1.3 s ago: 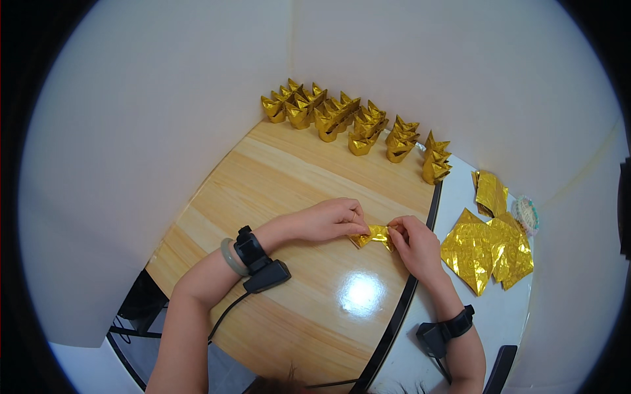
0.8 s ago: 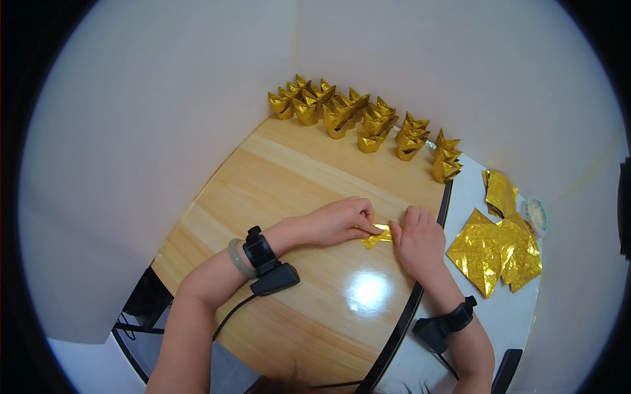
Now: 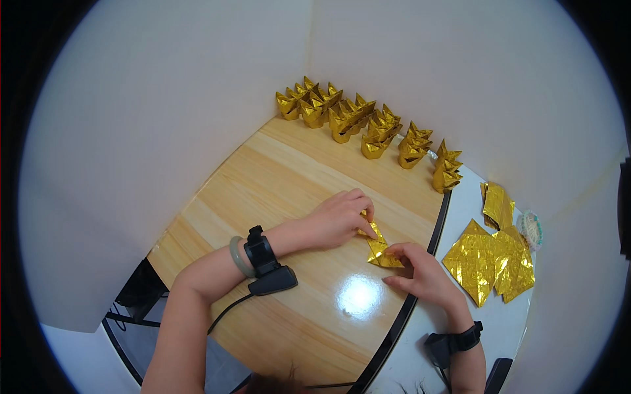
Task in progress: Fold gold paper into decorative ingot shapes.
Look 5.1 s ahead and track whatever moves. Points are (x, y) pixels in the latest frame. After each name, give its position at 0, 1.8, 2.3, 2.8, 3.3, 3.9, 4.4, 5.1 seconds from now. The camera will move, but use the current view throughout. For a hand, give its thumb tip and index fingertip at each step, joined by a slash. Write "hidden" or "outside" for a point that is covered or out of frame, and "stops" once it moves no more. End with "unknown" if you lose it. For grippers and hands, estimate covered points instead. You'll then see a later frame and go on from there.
left hand: (358, 236)/(373, 239) (373, 235)/(368, 233) (368, 233)/(362, 229) (369, 233)/(362, 229) (367, 234)/(362, 230) (361, 242)/(371, 231) (361, 242)/(372, 231) (360, 243)/(376, 237)
right hand: (388, 278)/(391, 252) (389, 247)/(394, 232) (383, 248)/(391, 220) (369, 298)/(388, 243) (387, 250)/(387, 234) (397, 250)/(391, 240) (392, 253)/(387, 242) (389, 261)/(381, 252)

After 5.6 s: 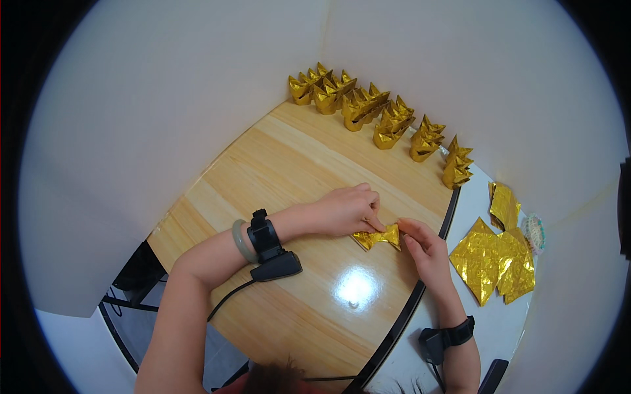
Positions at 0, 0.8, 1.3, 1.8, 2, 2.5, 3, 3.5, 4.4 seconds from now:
folded gold paper ingot: (380, 236) (391, 226) (388, 238) (391, 241) (393, 242) (382, 240) stops
left hand: (369, 236)/(381, 233) (371, 216)/(379, 216) (368, 232)/(380, 231) (373, 244)/(389, 239) (372, 248)/(389, 239) (374, 244)/(384, 225) (378, 235)/(377, 231) (371, 235)/(377, 231) (364, 237)/(378, 232)
right hand: (404, 239)/(400, 221) (408, 243)/(400, 228) (424, 246)/(413, 239) (405, 245)/(417, 221) (406, 241)/(421, 216) (391, 248)/(403, 230) (393, 248)/(392, 237) (401, 264)/(397, 243) (398, 254)/(394, 246)

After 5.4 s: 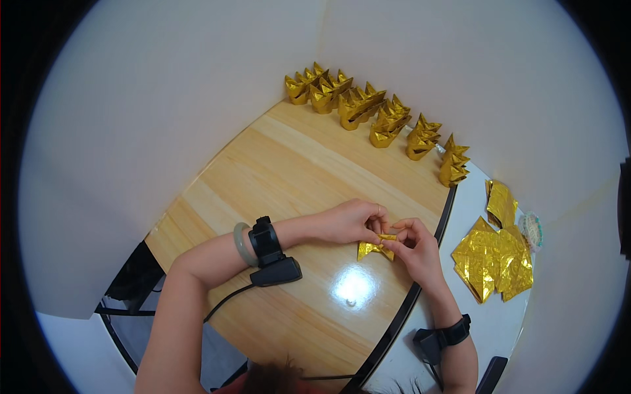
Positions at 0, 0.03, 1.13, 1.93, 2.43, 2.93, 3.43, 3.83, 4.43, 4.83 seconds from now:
folded gold paper ingot: (377, 246) (378, 245) (396, 214) (398, 227) (405, 224) (409, 233) (394, 243) stops
left hand: (377, 245)/(380, 235) (379, 244)/(382, 234) (385, 209)/(389, 206) (390, 216)/(401, 215) (390, 211)/(400, 208) (392, 229)/(405, 202) (376, 248)/(385, 235) (377, 250)/(385, 237) (376, 251)/(386, 235) (375, 257)/(387, 232)
right hand: (386, 241)/(393, 231) (387, 238)/(393, 232) (421, 218)/(402, 217) (409, 227)/(401, 224) (422, 223)/(405, 219) (420, 222)/(405, 227) (412, 240)/(417, 229) (400, 260)/(402, 239) (402, 260)/(405, 243) (400, 259)/(407, 238)

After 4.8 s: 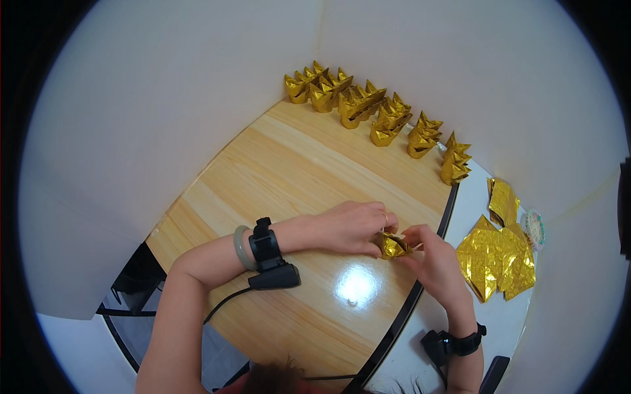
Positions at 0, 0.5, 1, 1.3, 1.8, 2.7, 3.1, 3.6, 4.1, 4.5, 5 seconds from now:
folded gold paper ingot: (393, 246) (393, 246) (391, 248) (392, 248) (392, 254) (391, 234) (384, 106) (383, 123) stops
left hand: (377, 256)/(389, 231) (379, 257)/(392, 234) (379, 254)/(391, 234) (381, 256)/(395, 234) (377, 265)/(388, 253) (369, 240)/(371, 234) (369, 102)/(371, 101) (368, 116)/(371, 115) (368, 115)/(377, 112) (373, 162)/(384, 149) (379, 158)/(388, 142)
right hand: (402, 259)/(409, 237) (398, 258)/(404, 238) (405, 248)/(406, 244) (403, 245)/(404, 237) (414, 271)/(412, 253) (413, 256)/(414, 240) (409, 236)/(411, 222) (405, 239)/(406, 228) stops

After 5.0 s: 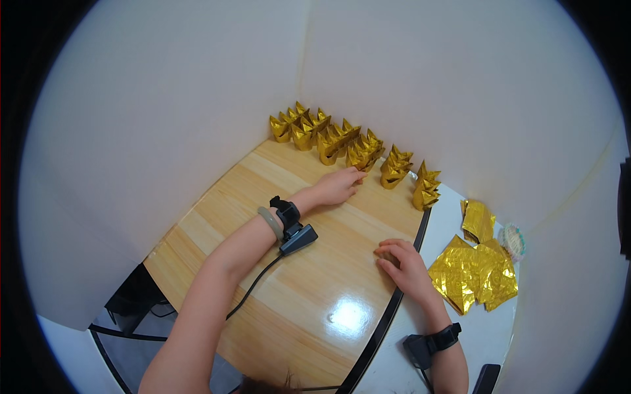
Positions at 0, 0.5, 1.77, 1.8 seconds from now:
gold foil sheet with brown back: (456, 273) (458, 268) (461, 237) (451, 243)
left hand: (355, 190)/(364, 175) (364, 219)/(370, 215) (366, 244)/(374, 225) (366, 238)/(372, 219)
right hand: (380, 262)/(380, 253) (436, 298)/(448, 271) (488, 241)/(487, 251) (483, 238)/(481, 247)

